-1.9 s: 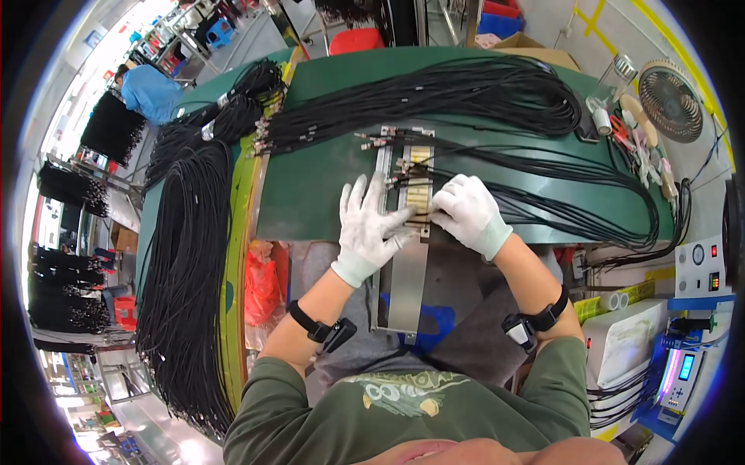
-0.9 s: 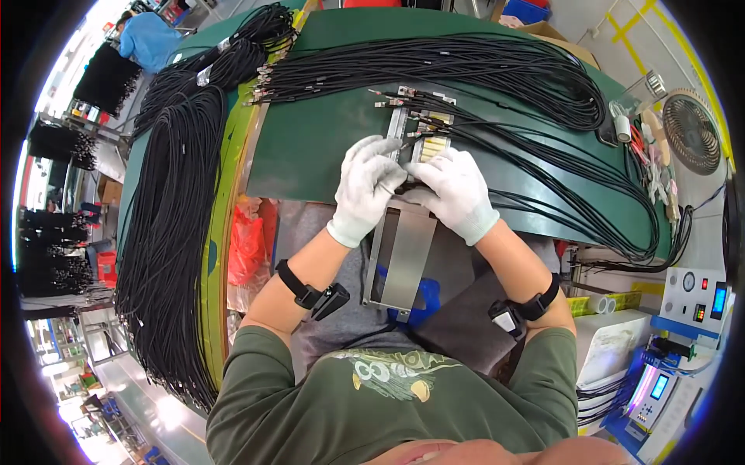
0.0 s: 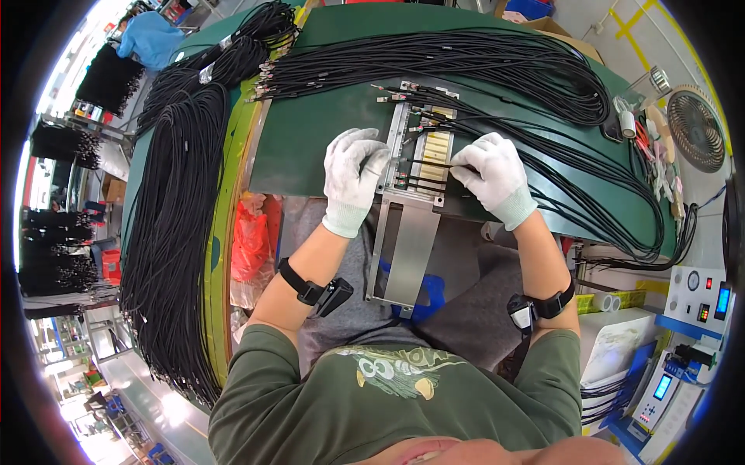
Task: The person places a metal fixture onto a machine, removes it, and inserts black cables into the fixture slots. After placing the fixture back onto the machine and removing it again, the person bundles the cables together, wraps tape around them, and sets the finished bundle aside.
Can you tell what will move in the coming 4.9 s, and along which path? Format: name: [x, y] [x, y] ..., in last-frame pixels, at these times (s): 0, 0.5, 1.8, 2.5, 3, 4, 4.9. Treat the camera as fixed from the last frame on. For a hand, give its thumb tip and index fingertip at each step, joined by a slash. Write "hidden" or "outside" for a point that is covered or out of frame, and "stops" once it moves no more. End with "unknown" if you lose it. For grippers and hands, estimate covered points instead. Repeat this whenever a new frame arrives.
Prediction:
bunch of black cables: [565, 177] [567, 176] [581, 177] stops
left hand: [383, 156]/[380, 149] [391, 159]/[391, 150] [394, 159]/[391, 155] [393, 154]/[395, 143] [425, 178]/[425, 161] [390, 145]/[385, 135] [426, 170]/[427, 155]
right hand: [455, 173]/[457, 166] [455, 174]/[460, 170] [436, 171]/[440, 163] [457, 168]/[462, 165] [466, 136]/[471, 129] [456, 161]/[460, 158] [459, 131]/[464, 123]

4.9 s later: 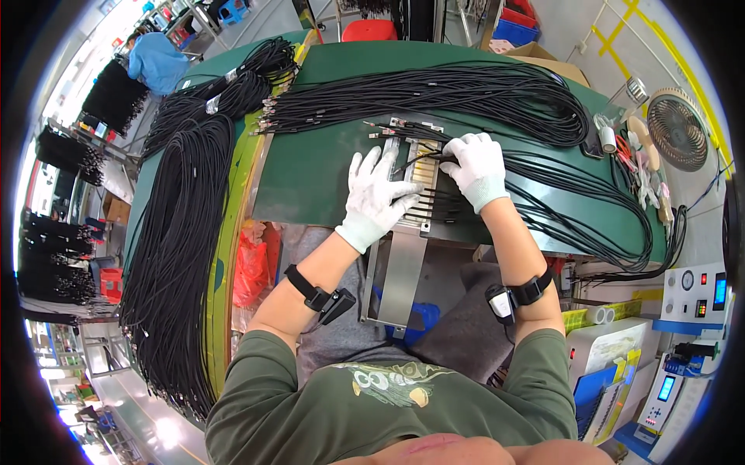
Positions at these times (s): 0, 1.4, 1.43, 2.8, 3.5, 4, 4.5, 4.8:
left hand: [415, 200]/[416, 185] [374, 169]/[373, 165] [374, 169]/[373, 165] [417, 193]/[417, 178] [387, 167]/[382, 162] [384, 167]/[382, 159] [416, 191]/[418, 175] [393, 164]/[385, 158]
right hand: [444, 162]/[450, 154] [441, 174]/[446, 172] [442, 175]/[447, 173] [463, 142]/[469, 137] [438, 175]/[438, 168] [441, 177]/[444, 172] [452, 148]/[457, 140] [454, 159]/[459, 155]

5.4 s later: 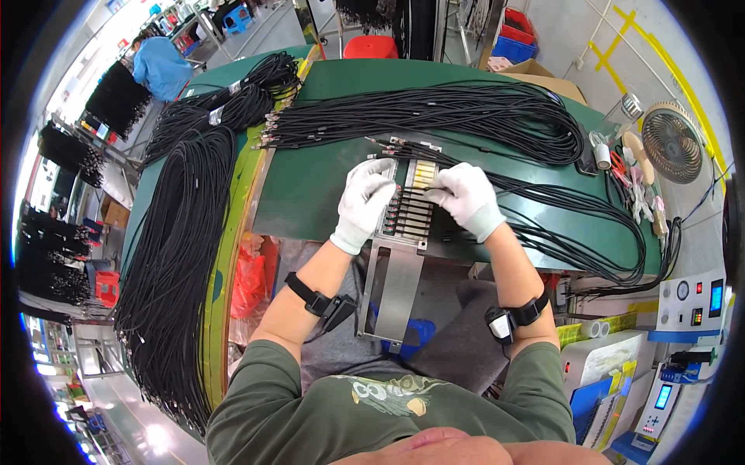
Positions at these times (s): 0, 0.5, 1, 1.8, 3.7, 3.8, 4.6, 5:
bunch of black cables: [556, 216] [556, 215] [557, 216] [564, 222] [571, 225] [571, 225] [555, 223] [557, 222]
left hand: [390, 191]/[389, 186] [379, 178]/[376, 172] [381, 180]/[381, 174] [412, 204]/[416, 187] [376, 174]/[375, 164] [378, 175]/[375, 167] [389, 176]/[390, 166] [415, 197]/[416, 181]
right hand: [429, 195]/[436, 189] [439, 187]/[444, 185] [440, 188]/[446, 187] [456, 162]/[461, 162] [433, 180]/[433, 174] [436, 179]/[435, 171] [442, 180]/[445, 174] [448, 161]/[457, 153]

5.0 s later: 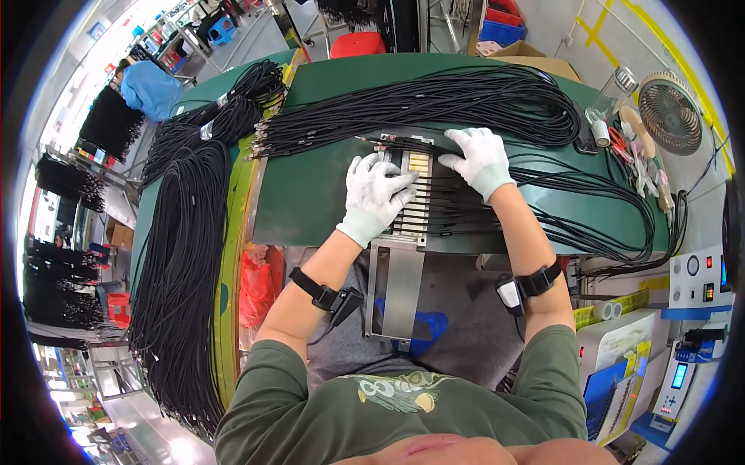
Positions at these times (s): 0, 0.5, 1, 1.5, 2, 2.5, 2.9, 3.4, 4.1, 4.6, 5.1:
left hand: [411, 193]/[411, 176] [411, 207]/[414, 193] [386, 171]/[376, 166] [377, 179]/[373, 176] [381, 180]/[377, 171] [416, 209]/[415, 180] [414, 205]/[415, 184] [377, 172]/[373, 170] [380, 173]/[377, 175] [381, 175]/[377, 172] [415, 197]/[413, 174]
right hand: [442, 152]/[450, 143] [452, 165]/[455, 155] [447, 173]/[450, 166] [431, 184]/[433, 180] [442, 183]/[445, 181] [437, 189]/[442, 187] [437, 169]/[444, 162] [438, 174]/[440, 159] [434, 182]/[436, 177] [439, 176]/[442, 173] [440, 162]/[445, 154]

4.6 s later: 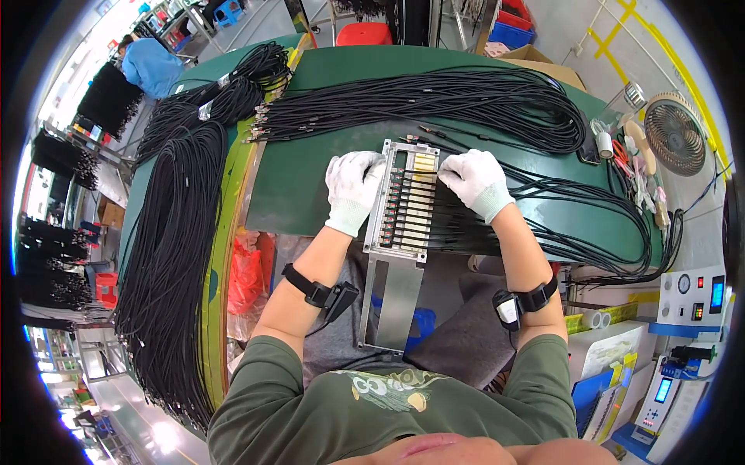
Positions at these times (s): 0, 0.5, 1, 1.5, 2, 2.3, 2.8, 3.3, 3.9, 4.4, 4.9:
left hand: [382, 167]/[378, 164] [415, 192]/[415, 169] [394, 166]/[388, 159] [385, 163]/[380, 161] [388, 164]/[386, 153] [418, 189]/[418, 168] [396, 162]/[392, 155] [385, 157]/[378, 154] [398, 164]/[399, 148] [404, 165]/[399, 149] [376, 147]/[371, 146]
right hand: [441, 173]/[444, 171] [443, 159]/[449, 151] [447, 164]/[451, 160] [439, 168]/[442, 164] [441, 169]/[446, 167] [445, 154]/[451, 149] [434, 167]/[442, 156] [439, 170]/[438, 164] [444, 164]/[446, 163] [454, 146]/[460, 143] [432, 157]/[436, 153]

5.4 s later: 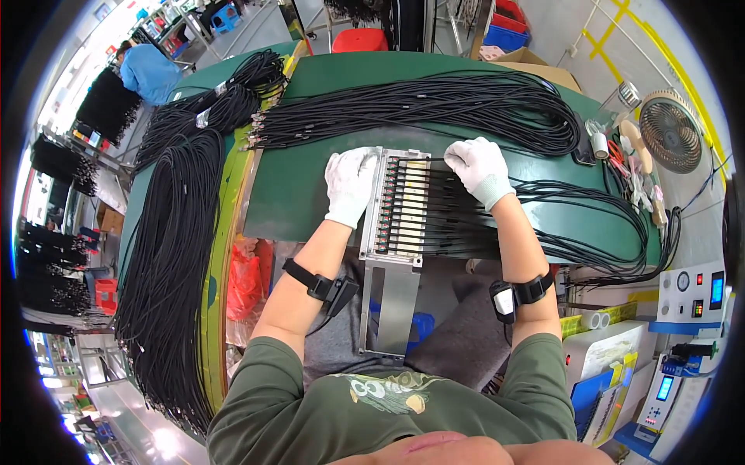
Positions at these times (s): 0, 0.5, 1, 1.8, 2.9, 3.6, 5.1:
metal cable fixture with hinged lid: [397, 207] [397, 207] [398, 208] [400, 205] [405, 194] stops
metal cable fixture with hinged lid: hidden hidden hidden hidden [588, 404] [576, 393] [436, 261]
bunch of black cables: hidden hidden hidden hidden [528, 410] hidden [445, 301]
left hand: [372, 160]/[370, 154] [412, 185]/[413, 158] [407, 168]/[411, 151] [379, 156]/[381, 138] [352, 153]/[358, 120] [524, 373]/[559, 307] [395, 269]/[407, 248]
right hand: [446, 158]/[450, 158] [441, 157]/[443, 152] [402, 321]/[373, 314] [397, 217]/[409, 174] [588, 434]/[578, 434] [583, 426]/[585, 428] [418, 174]/[425, 142]

